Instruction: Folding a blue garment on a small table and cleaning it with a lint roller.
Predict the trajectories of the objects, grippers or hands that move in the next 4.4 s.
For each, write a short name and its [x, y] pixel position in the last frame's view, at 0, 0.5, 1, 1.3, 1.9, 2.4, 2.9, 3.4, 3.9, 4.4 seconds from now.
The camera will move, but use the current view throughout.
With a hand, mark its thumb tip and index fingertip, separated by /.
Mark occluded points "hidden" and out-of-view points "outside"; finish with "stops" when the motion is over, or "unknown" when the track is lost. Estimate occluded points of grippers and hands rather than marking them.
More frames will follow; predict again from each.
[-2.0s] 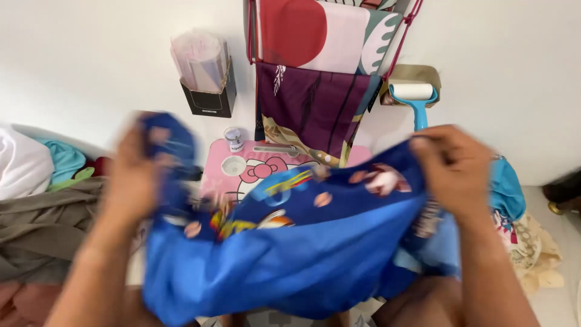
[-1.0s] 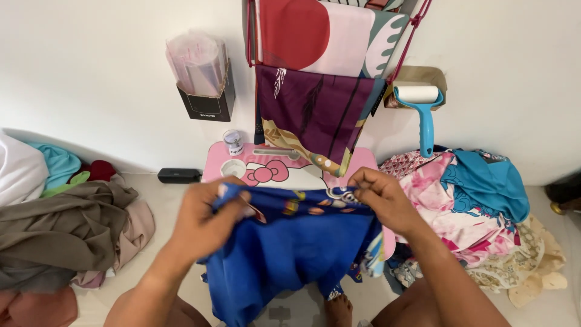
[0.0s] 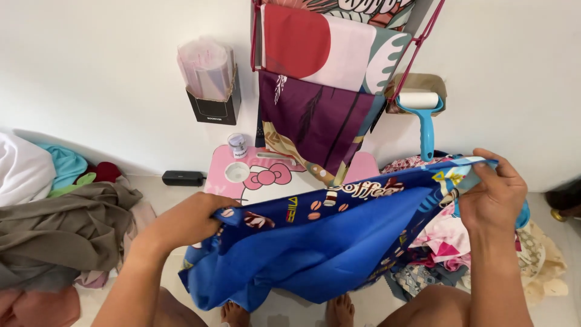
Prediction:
blue coffee-print cloth: [313, 241] [334, 241] [271, 249] [283, 273] [289, 258] [293, 259] [297, 264] [297, 268] [328, 245] [313, 249]
left hand: [205, 223]/[245, 209] [199, 201]/[224, 192] [168, 139]/[172, 130] [203, 141]/[202, 131] [314, 189]/[289, 186] [307, 184]/[310, 181] [312, 199]/[322, 198] [310, 211]/[321, 206] [227, 204]/[233, 197] [165, 204]/[170, 198]
right hand: [474, 162]/[478, 152] [555, 217]/[578, 198] [540, 218]/[540, 204] [381, 204]/[371, 191] [310, 189]/[309, 186] [317, 195]/[313, 189] [327, 200]/[327, 196] [331, 207]/[334, 198] [490, 187]/[502, 183] [508, 190]/[521, 192]

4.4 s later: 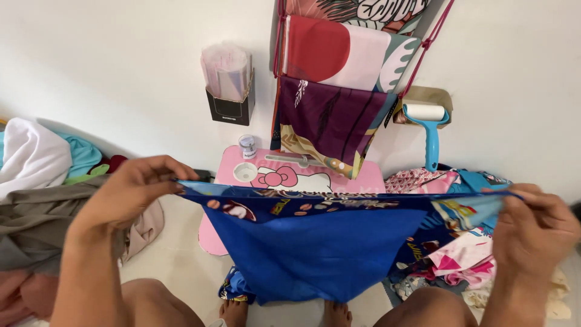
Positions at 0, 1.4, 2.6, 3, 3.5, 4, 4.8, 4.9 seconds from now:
blue coffee-print cloth: [318, 241] [291, 219] [286, 253] [289, 251] [286, 249] [274, 235] [240, 223] [238, 218]
left hand: [182, 188]/[187, 183] [171, 153]/[171, 147] [329, 204]/[333, 180] [322, 200]/[327, 197] [321, 190]/[324, 186] [280, 151]/[283, 151] [112, 124]/[115, 124] [101, 127]/[102, 128]
right hand: [507, 197]/[519, 199] [434, 179]/[444, 169] [332, 202]/[336, 194] [330, 203]/[331, 196] [318, 215]/[325, 212] [297, 247]/[310, 248] [317, 248]/[326, 247] [326, 245]/[338, 245]

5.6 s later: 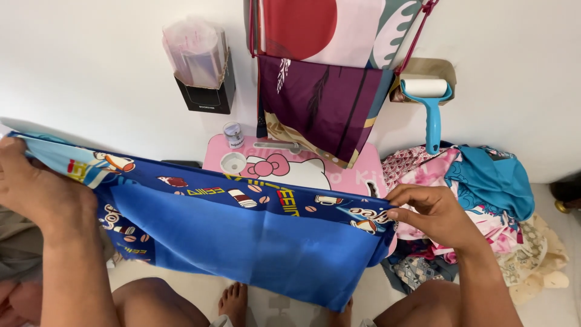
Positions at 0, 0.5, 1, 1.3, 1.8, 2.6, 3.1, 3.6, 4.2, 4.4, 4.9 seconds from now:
blue coffee-print cloth: [241, 225] [240, 223] [241, 219] [254, 209] [297, 253] [295, 260] [284, 260] [280, 258] [279, 258] [280, 258] [272, 243]
left hand: [20, 142]/[18, 173] [22, 144]/[23, 171] [24, 146]/[26, 166] [51, 143]/[53, 148] [323, 219]/[331, 183] [310, 207]/[315, 211] [306, 204]/[308, 211] [303, 206]/[298, 214] [303, 214]/[298, 225] [302, 215]/[300, 224] [267, 167]/[271, 170]
right hand: [389, 215]/[386, 214] [388, 220]/[396, 221] [395, 208]/[409, 205] [417, 185]/[423, 166] [336, 216]/[337, 193] [323, 228]/[330, 217] [306, 239]/[307, 230] [308, 225]/[318, 215] [307, 228]/[308, 215] [308, 225]/[309, 216] [302, 259]/[294, 251]

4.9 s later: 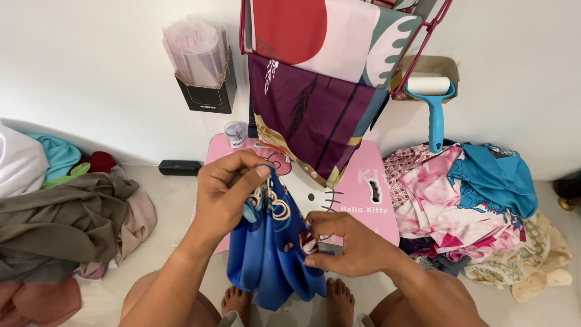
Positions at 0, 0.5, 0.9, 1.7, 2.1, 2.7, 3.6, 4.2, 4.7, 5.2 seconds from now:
blue coffee-print cloth: [272, 243] [264, 250] [265, 254] [263, 243] [257, 237] [261, 232] [266, 232] [267, 232] [267, 228] [274, 237]
left hand: [266, 167]/[271, 170] [271, 173]/[274, 177] [272, 169]/[274, 177] [252, 158]/[255, 166] [236, 152]/[238, 161] [214, 149]/[221, 154] [216, 154]/[223, 158] [209, 159]/[214, 164] [198, 158]/[205, 162] [229, 174]/[236, 165]
right hand: [302, 259]/[294, 251] [298, 288]/[293, 274] [293, 305]/[305, 292] [295, 267]/[297, 262] [296, 257]/[311, 255] [324, 229]/[330, 229] [339, 229]/[340, 224] [347, 216]/[346, 209] [350, 215]/[353, 205] [346, 211]/[343, 208]

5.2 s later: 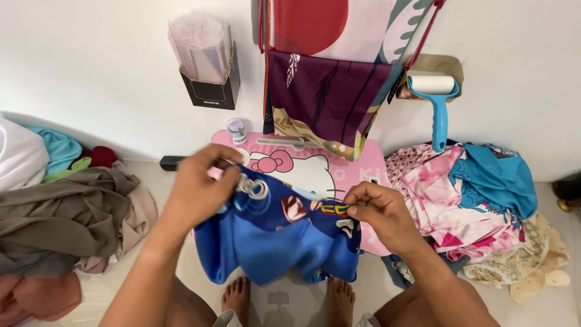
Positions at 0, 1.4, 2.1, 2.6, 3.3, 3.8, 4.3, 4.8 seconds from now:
blue coffee-print cloth: [277, 232] [287, 256] [283, 250] [270, 227] [258, 221] [261, 222] [250, 214] [245, 211]
left hand: [233, 169]/[240, 159] [304, 210]/[308, 211] [285, 209]/[286, 207] [248, 173]/[252, 167] [224, 157]/[228, 153] [220, 157]/[224, 152] [184, 147]/[187, 145] [182, 148]/[183, 146]
right hand: [349, 207]/[346, 204] [312, 235]/[310, 218] [321, 250]/[349, 242] [328, 246]/[347, 242] [336, 233]/[336, 230] [343, 221]/[343, 212] [347, 205]/[347, 199] [355, 193]/[353, 192]

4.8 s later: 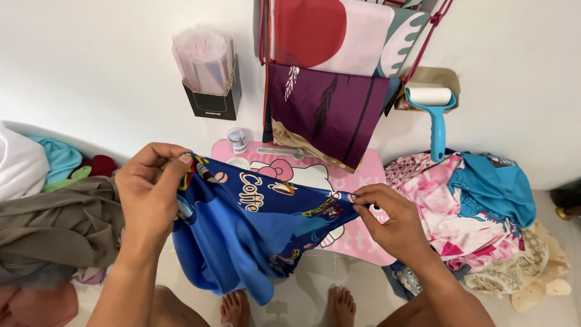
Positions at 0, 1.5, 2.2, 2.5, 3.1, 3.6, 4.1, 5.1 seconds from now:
blue coffee-print cloth: [247, 223] [301, 262] [274, 252] [266, 254] [225, 215] [237, 216] [257, 220] [300, 257]
left hand: [185, 161]/[186, 159] [337, 230]/[339, 203] [303, 197]/[301, 195] [282, 203]/[275, 198] [117, 142]/[116, 149] [136, 142]/[132, 146] [160, 151]/[159, 147] [326, 212]/[319, 221]
right hand: [356, 204]/[354, 203] [335, 210]/[337, 192] [306, 245]/[303, 220] [306, 248]/[302, 240] [353, 220]/[352, 217] [370, 220]/[367, 214] [405, 222]/[415, 226] [321, 220]/[321, 197]

